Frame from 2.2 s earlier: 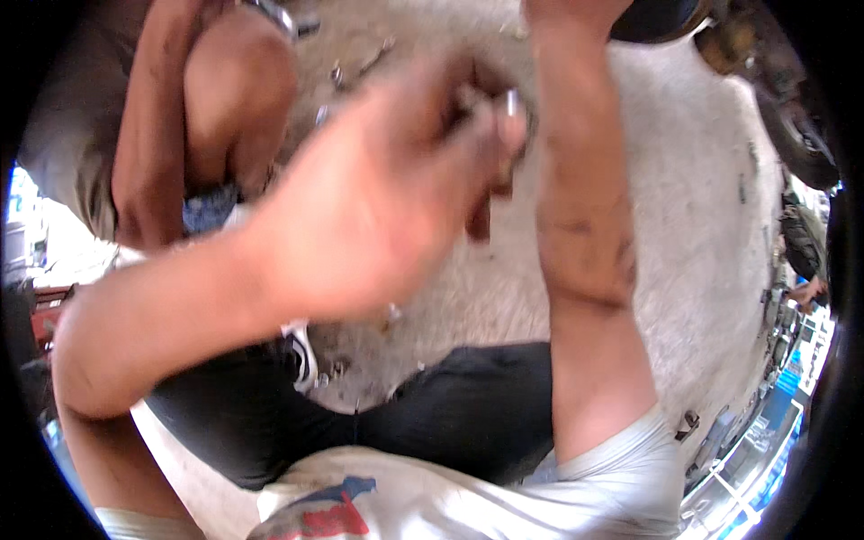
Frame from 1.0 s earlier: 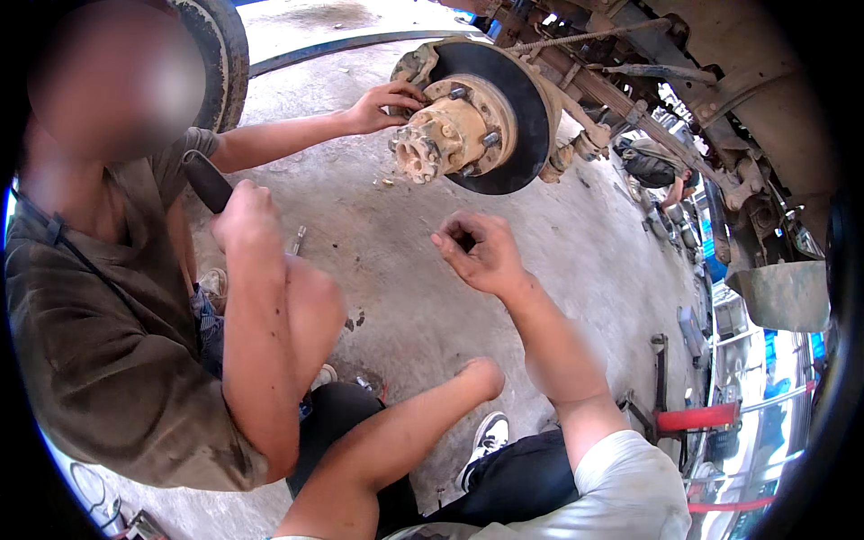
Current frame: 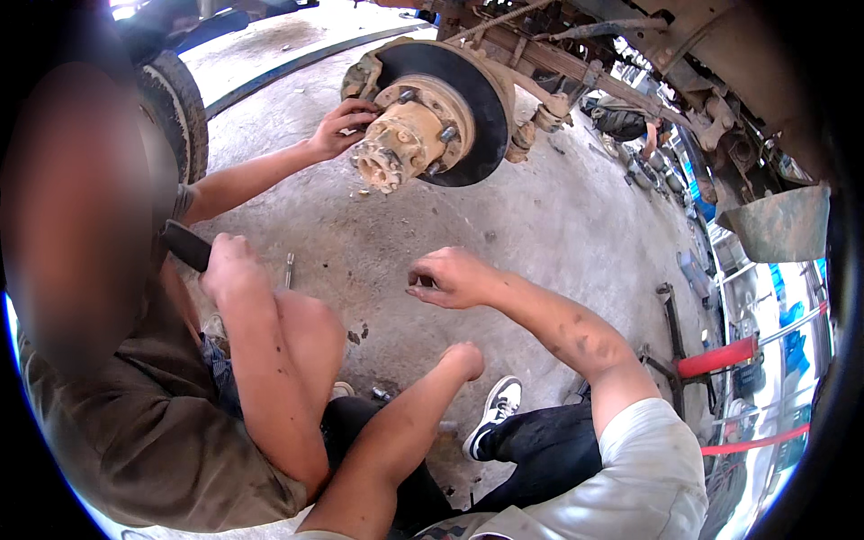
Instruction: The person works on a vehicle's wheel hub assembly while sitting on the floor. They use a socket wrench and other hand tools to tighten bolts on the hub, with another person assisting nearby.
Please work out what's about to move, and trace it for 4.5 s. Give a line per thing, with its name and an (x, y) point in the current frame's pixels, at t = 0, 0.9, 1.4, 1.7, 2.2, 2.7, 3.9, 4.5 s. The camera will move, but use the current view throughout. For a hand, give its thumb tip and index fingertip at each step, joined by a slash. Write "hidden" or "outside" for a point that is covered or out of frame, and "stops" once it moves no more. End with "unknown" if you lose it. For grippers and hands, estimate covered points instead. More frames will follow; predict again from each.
chrome lug nut: hidden hidden hidden hidden hidden (480, 301) (520, 331) (506, 332)
left hand: (466, 369)/(469, 361) (476, 374)/(479, 368) (483, 364)/(485, 356) (479, 365)/(482, 357) (482, 363)/(482, 355) (492, 311)/(474, 298) (518, 350)/(508, 323) (506, 347)/(496, 323)
right hand: (415, 294)/(420, 283) (421, 320)/(425, 311) (424, 318)/(428, 309) (433, 319)/(437, 310) (445, 311)/(450, 303) (457, 296)/(461, 289) (455, 309)/(457, 305) (467, 349)/(466, 346)

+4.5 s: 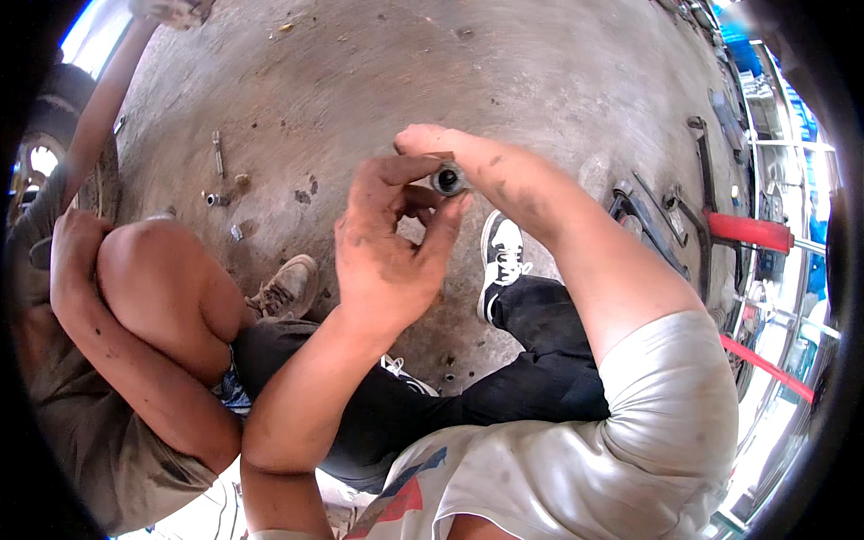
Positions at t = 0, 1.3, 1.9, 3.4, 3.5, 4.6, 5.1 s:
chrome lug nut: (448, 178) hidden hidden hidden hidden outside outside
dark metal lug nut: (217, 200) (217, 200) (217, 200) hidden hidden (338, 142) (314, 138)
left hand: (452, 206)/(423, 165) (468, 287)/(462, 257) (458, 383)/(451, 376) (427, 277)/(420, 267) (428, 273)/(421, 263) outside outside
right hand: (443, 182)/(443, 177) (405, 159)/(413, 147) (388, 166)/(386, 164) (232, 207)/(231, 196) (235, 201)/(235, 191) (326, 137)/(334, 132) (303, 136)/(297, 129)

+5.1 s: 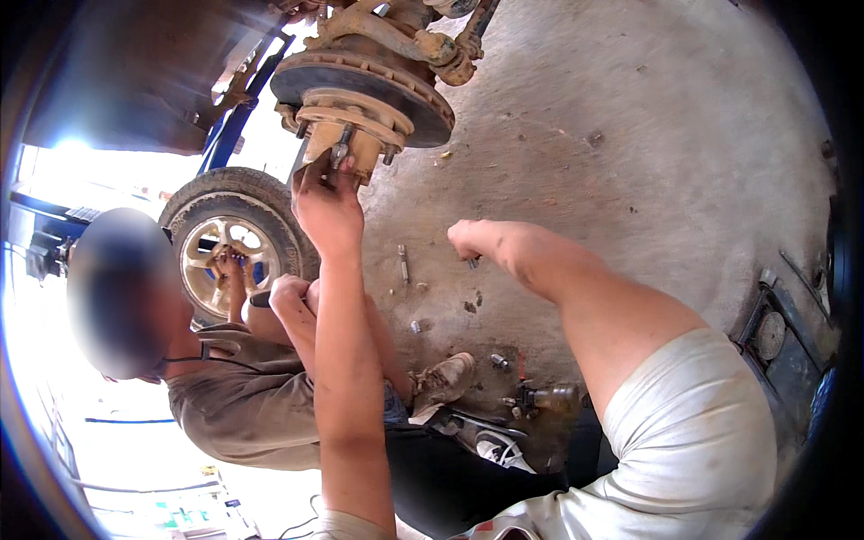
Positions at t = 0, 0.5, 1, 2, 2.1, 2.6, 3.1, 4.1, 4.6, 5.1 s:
chrome lug nut: (339, 153) (339, 151) (341, 151) (350, 144) (354, 141) (354, 142) (346, 154) stops
dark metal lug nut: (473, 262) (466, 267) (456, 270) (448, 283) (448, 284) (449, 284) (456, 282) (467, 276) stops
left hand: (348, 160)/(328, 156) (348, 158)/(329, 152) (350, 160)/(332, 150) (356, 154)/(332, 140) (358, 153)/(332, 138) (359, 152)/(335, 140) (359, 164)/(329, 147) stops
right hand: (467, 258)/(464, 250) (456, 269)/(453, 258) (456, 268)/(457, 259) (471, 264)/(478, 256) (472, 264)/(478, 256) (472, 269)/(475, 261) (470, 273)/(474, 265) (466, 274)/(463, 266) stops

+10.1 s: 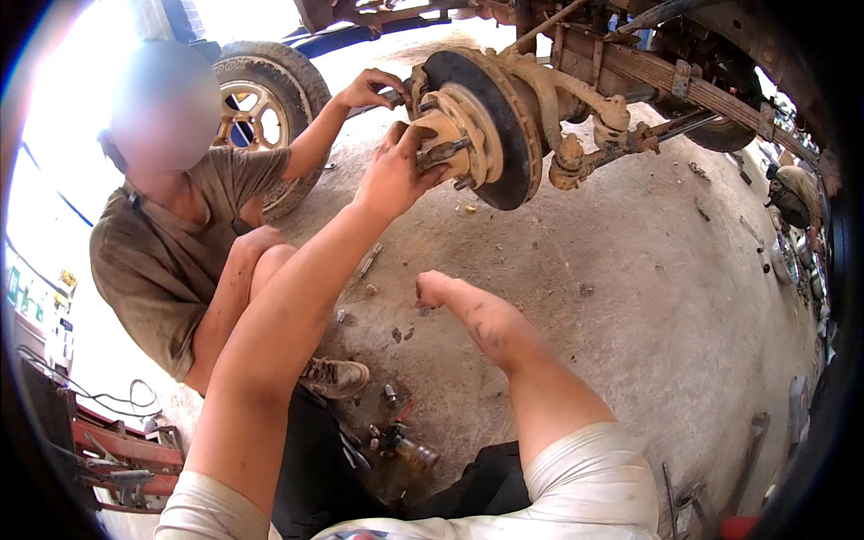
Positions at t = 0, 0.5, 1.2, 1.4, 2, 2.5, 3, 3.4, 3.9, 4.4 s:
dark metal lug nut: (424, 309) (424, 310) (423, 312) (424, 313) (427, 315) (443, 336) (441, 348) (403, 356) hidden hidden
left hand: (441, 170)/(427, 134) (443, 167)/(430, 142) (437, 167)/(431, 137) (443, 164)/(434, 137) (453, 165)/(442, 140) (454, 166)/(446, 138) (456, 164)/(447, 138) (452, 160)/(441, 135) stops
right hand: (418, 306)/(427, 302) (419, 306)/(428, 303) (418, 308)/(425, 304) (419, 309)/(426, 305) (423, 314)/(430, 312) (438, 333)/(446, 332) (443, 354)/(446, 349) (432, 383)/(434, 377) (432, 389)/(433, 384) (435, 395)/(435, 389)

